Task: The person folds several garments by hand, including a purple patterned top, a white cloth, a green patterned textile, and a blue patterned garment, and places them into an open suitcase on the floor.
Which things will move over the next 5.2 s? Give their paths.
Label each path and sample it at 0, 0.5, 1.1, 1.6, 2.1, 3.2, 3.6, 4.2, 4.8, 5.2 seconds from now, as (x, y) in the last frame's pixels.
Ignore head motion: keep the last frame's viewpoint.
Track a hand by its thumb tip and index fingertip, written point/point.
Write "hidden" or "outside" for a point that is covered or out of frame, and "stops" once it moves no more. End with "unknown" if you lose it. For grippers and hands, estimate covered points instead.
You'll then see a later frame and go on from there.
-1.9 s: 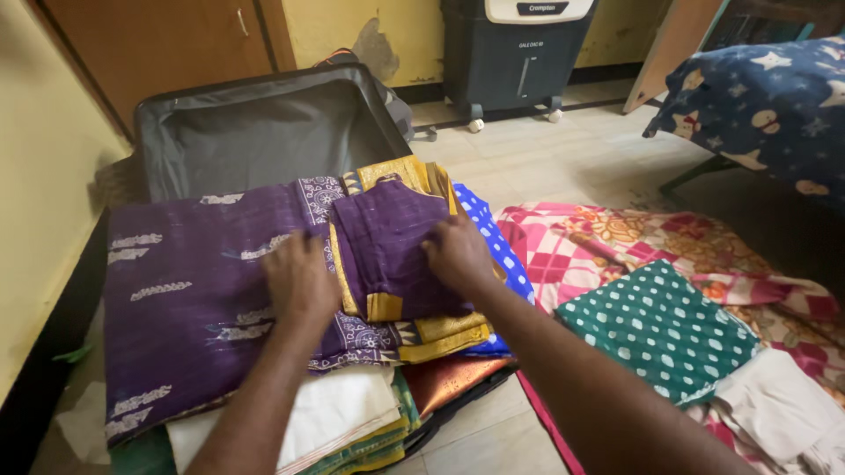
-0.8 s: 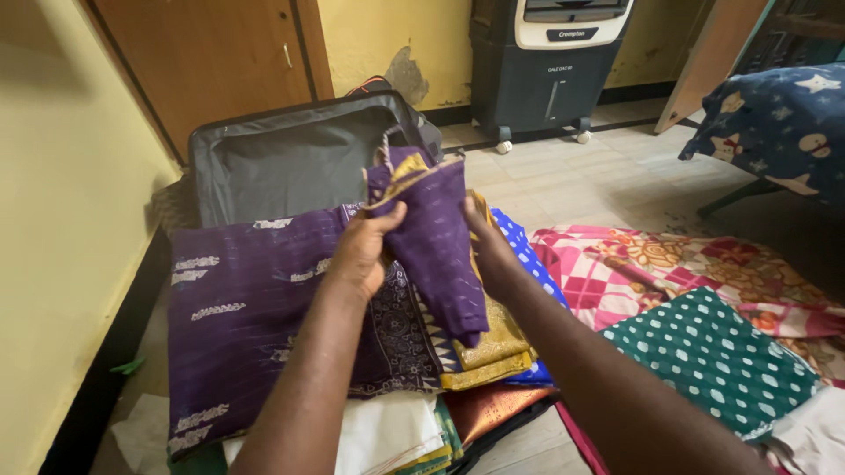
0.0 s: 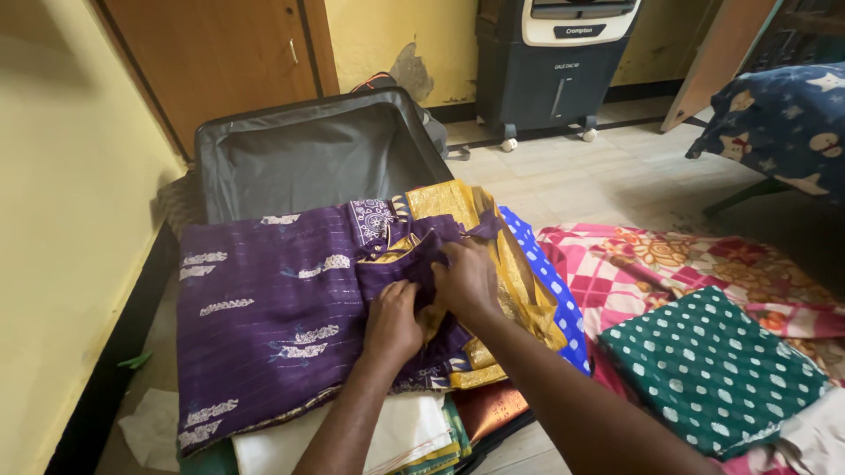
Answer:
purple blouse with gold sleeves: (420, 274) (403, 286) (361, 302) (361, 300) (356, 302) (326, 317) (401, 263) (401, 297) (411, 312) (417, 303)
left hand: (422, 307)/(413, 284) (298, 280)/(326, 293) (267, 301)/(265, 290) (278, 257)/(247, 248) (290, 275)/(295, 286) (161, 251)/(163, 246) (297, 121)/(283, 99) (344, 174)/(333, 165) (415, 242)/(403, 231) (396, 261)/(367, 231)
right hand: (433, 269)/(446, 253) (315, 299)/(311, 294) (403, 277)/(425, 260) (396, 271)/(402, 270) (291, 316)/(292, 318) (399, 279)/(400, 280) (475, 285)/(468, 280) (405, 263)/(412, 238) (421, 212)/(399, 228) (416, 262)/(415, 258)

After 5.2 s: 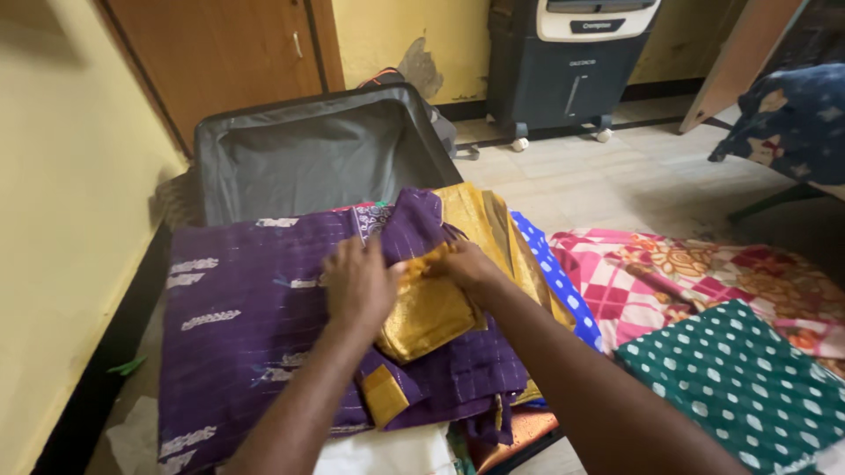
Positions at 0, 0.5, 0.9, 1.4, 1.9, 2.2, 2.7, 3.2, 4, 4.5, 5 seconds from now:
purple blouse with gold sleeves: (425, 314) (426, 325) (429, 324) (406, 313) (418, 303) (415, 286) (424, 325) (423, 352) (409, 314) (405, 316) (403, 295)
purple saree with gold border: (291, 317) (291, 317) (291, 317) (291, 317) (291, 317) (291, 317) (291, 317) (291, 317) (291, 317) (282, 323) (276, 327)
left hand: (403, 269)/(373, 235) (387, 276)/(361, 249) (381, 257)/(377, 247) (359, 217)/(345, 187) (426, 297)/(434, 266) (431, 286)/(422, 269) (325, 273)/(367, 259) (388, 298)/(374, 270) (245, 315)/(199, 302) (212, 358)/(197, 361) (204, 353)/(200, 350)
right hand: (425, 270)/(424, 264) (403, 245)/(432, 240) (410, 227)/(414, 204) (409, 231)/(434, 205) (414, 204)/(411, 201) (411, 193)/(409, 182) (454, 302)/(435, 291) (401, 318)/(395, 281) (395, 327)/(391, 301) (377, 286)/(379, 254) (411, 234)/(420, 247)

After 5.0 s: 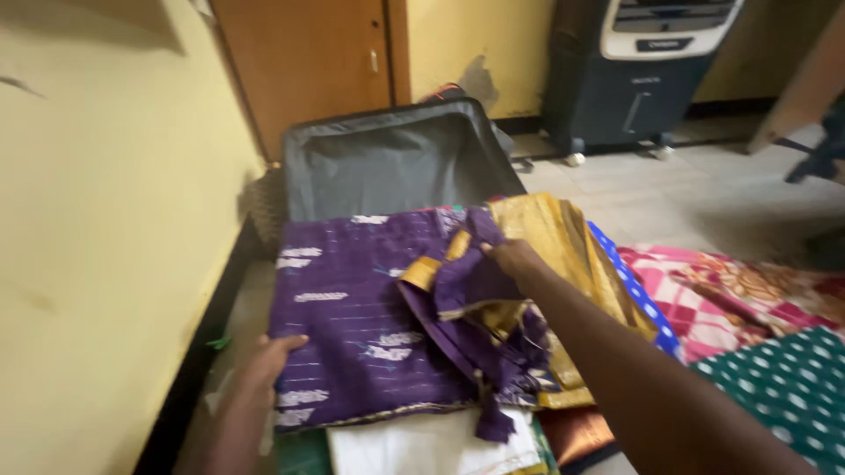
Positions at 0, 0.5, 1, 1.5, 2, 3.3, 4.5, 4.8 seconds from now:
purple blouse with gold sleeves: (473, 303) (464, 307) (470, 314) (469, 290) (492, 264) hidden hidden hidden
purple saree with gold border: (376, 317) (387, 319) (405, 323) (423, 294) (452, 315) (491, 314) (579, 300) (486, 309)
left hand: (306, 339)/(300, 337) (301, 332)/(296, 331) (308, 316)/(302, 318) (445, 354)/(427, 324) (401, 295)/(370, 290) (438, 294)/(437, 288) (517, 293)/(492, 278) (387, 250)/(404, 258)
right hand: (484, 246)/(491, 259) (491, 254)/(508, 231) (413, 271)/(419, 266) (401, 278)/(407, 269) (424, 266)/(418, 232) (447, 271)/(459, 259) (587, 233)/(586, 235) (465, 269)/(470, 280)

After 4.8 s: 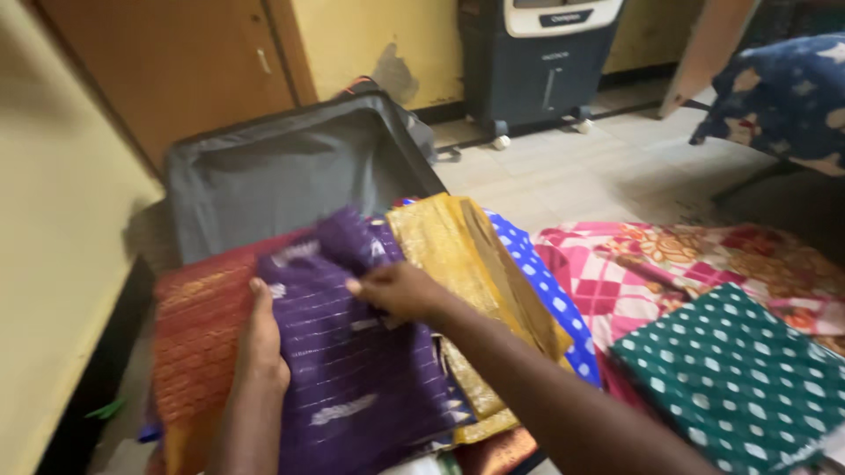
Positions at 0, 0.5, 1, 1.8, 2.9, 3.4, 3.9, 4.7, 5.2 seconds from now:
purple blouse with gold sleeves: hidden hidden hidden (362, 339) (398, 345) (351, 349) (359, 346) (380, 337) (366, 334)
purple saree with gold border: (363, 343) (362, 347) (368, 353) (276, 368) (287, 383) (265, 386) (273, 375) (285, 365) (277, 372)
left hand: (259, 277)/(291, 280) (307, 313)/(270, 291) (351, 299)/(334, 283) (184, 292)/(192, 279) (193, 281)/(197, 267) (193, 279)/(193, 265) (206, 268)/(202, 270) (193, 270)/(178, 260) (201, 273)/(189, 276)
right hand: (353, 287)/(366, 296) (378, 301)/(401, 270) (354, 309)/(363, 278) (373, 299)/(378, 285) (367, 312)/(362, 269) (316, 302)/(305, 265) (316, 300)/(300, 291) (390, 282)/(392, 290) (393, 281)/(400, 261)

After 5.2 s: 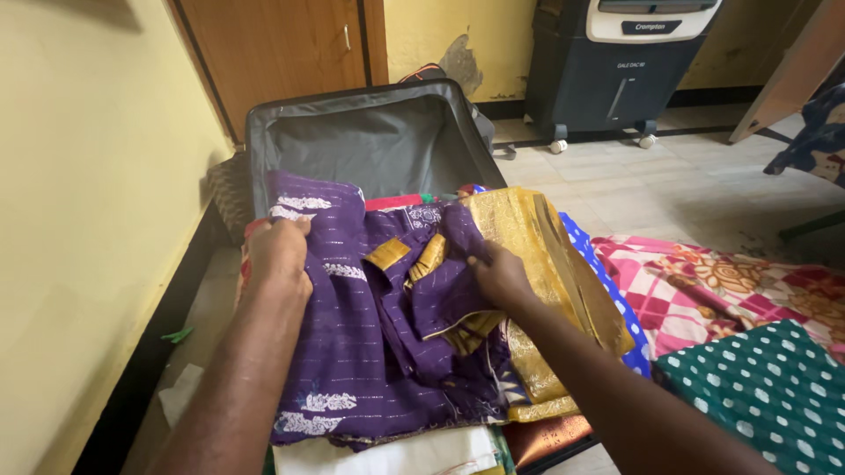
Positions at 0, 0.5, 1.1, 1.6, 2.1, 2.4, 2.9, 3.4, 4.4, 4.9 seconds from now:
purple blouse with gold sleeves: (436, 301) (461, 313) hidden hidden hidden hidden hidden hidden hidden hidden
purple saree with gold border: (357, 319) (394, 320) (436, 324) (489, 289) (498, 303) (496, 303) (499, 306) (477, 306) (497, 303) (500, 327)
left hand: (306, 220)/(292, 221) (367, 216)/(371, 210) (436, 219)/(418, 228) (447, 247)/(419, 233) (478, 287)/(438, 248) (467, 281)/(416, 249) (429, 284)/(405, 275) (432, 291)/(402, 286) (464, 256)/(450, 255) (450, 294)/(452, 295)
right hand: (467, 256)/(475, 239) (422, 263)/(425, 253) (447, 262)/(440, 257) (522, 205)/(511, 170) (550, 227)/(554, 223) (527, 244)/(544, 206) (425, 278)/(433, 245) (471, 316)/(475, 277) (447, 421)/(440, 432) (502, 379)/(491, 387)

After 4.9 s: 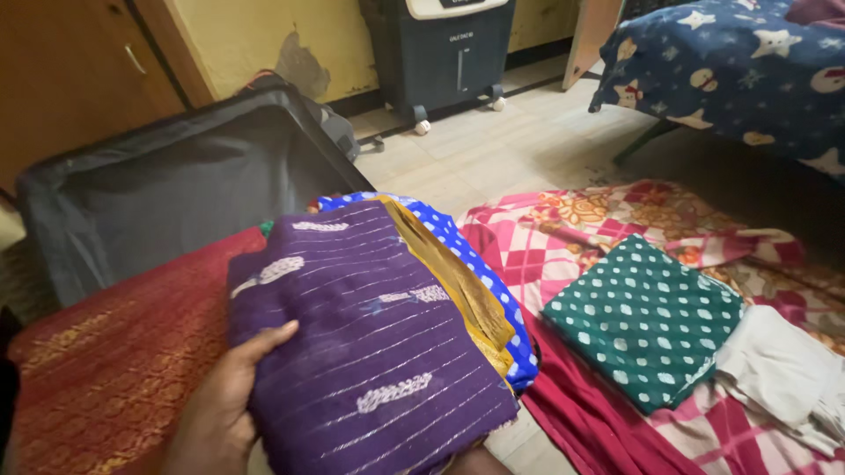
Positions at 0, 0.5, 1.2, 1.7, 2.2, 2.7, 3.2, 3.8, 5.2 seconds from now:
purple saree with gold border: (372, 336) (467, 317) (664, 309) (675, 311) (662, 314) (665, 311) (662, 308) (651, 313) (567, 414)
left hand: (291, 327)/(305, 323) (377, 298)/(370, 299) (603, 266)/(592, 276) (700, 352)/(662, 304) (658, 339)/(651, 330) (736, 366)/(702, 336) (696, 319)/(678, 322) (618, 388)/(608, 362) outside
right hand: (395, 386)/(387, 399) (469, 345)/(455, 357) (709, 330)/(682, 331) (742, 342)/(711, 336) (756, 339)/(721, 329) (773, 330)/(718, 317) (770, 293)/(785, 290) (627, 308)/(648, 292) outside/(172, 459)

